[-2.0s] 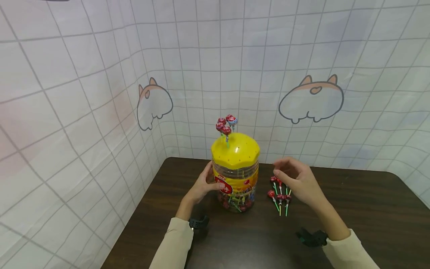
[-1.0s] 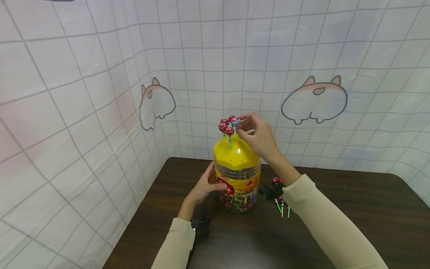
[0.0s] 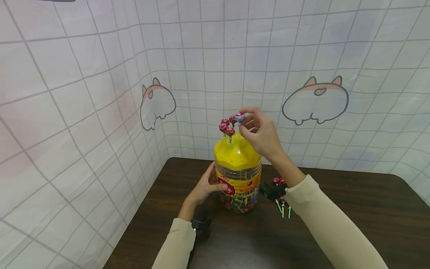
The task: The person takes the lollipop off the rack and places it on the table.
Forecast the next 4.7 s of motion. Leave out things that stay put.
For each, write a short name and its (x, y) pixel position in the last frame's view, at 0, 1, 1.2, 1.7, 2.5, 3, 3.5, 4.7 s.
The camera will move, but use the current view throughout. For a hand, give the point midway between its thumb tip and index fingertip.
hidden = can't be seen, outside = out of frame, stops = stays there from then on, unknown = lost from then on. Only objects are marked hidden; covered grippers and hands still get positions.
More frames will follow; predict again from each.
blue lollipop with yellow stick: (240, 120) (270, 136) (278, 145) (295, 166) (303, 184) (302, 193) (299, 196) (298, 200)
right hand: (238, 121) (266, 137) (274, 144) (290, 164) (298, 181) (296, 190) (294, 193) (293, 197)

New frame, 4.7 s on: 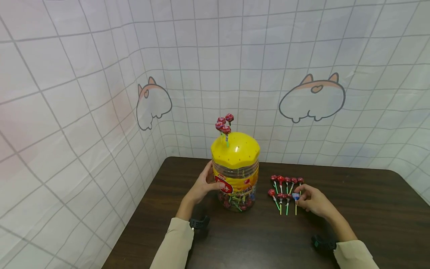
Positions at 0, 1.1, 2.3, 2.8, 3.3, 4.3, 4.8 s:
red lollipop with green stick: (226, 132) (226, 132) (226, 131) (241, 124) (269, 137) (297, 172) (304, 180)
right hand: (291, 195) (250, 142) (225, 131) (238, 124) (265, 137) (291, 170) (297, 178)

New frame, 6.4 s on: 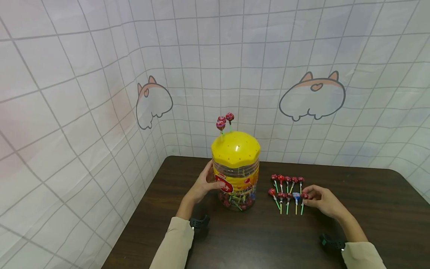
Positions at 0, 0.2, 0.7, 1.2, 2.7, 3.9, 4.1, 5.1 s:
red lollipop with yellow stick: (220, 126) (220, 126) (220, 126) (220, 126) (221, 126) (228, 123) (236, 127) (271, 153)
right hand: (298, 195) (298, 195) (299, 195) (299, 179) (221, 128) (227, 122) (234, 126) (269, 152)

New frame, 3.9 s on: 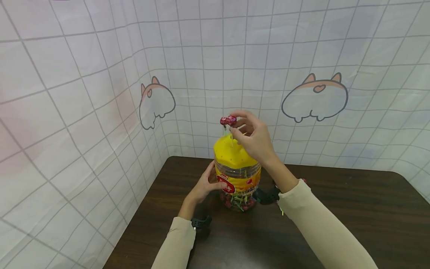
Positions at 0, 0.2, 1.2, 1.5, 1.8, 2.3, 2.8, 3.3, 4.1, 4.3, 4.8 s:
red lollipop with yellow stick: (230, 123) (239, 128) (274, 154) (284, 157) (294, 158) (309, 161) (311, 171) (312, 179) (309, 184) stops
right hand: (230, 123) (237, 126) (271, 152) (280, 156) (290, 157) (303, 161) (306, 170) (307, 177) (306, 183) stops

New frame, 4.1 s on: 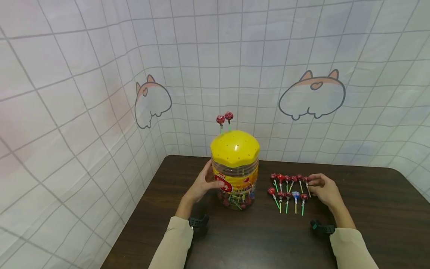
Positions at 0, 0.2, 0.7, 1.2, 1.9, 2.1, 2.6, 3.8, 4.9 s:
dark red lollipop with green stick: (229, 117) (229, 117) (229, 117) (229, 117) (229, 117) (229, 117) (229, 118) (242, 110) (270, 129)
right hand: (304, 181) (304, 181) (303, 178) (291, 157) (243, 125) (236, 121) (230, 117) (237, 111) (263, 131)

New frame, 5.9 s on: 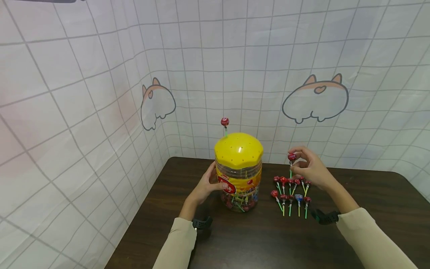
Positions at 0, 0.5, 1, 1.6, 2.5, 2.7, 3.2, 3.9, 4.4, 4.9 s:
dark red lollipop with green stick: (292, 159) (305, 171) (314, 180) (317, 184) (315, 186) (314, 187) (313, 188) (313, 188) hidden hidden
right hand: (285, 159) (298, 170) (306, 178) (310, 182) (308, 184) (307, 185) (307, 185) (292, 152) (252, 131) (234, 125)

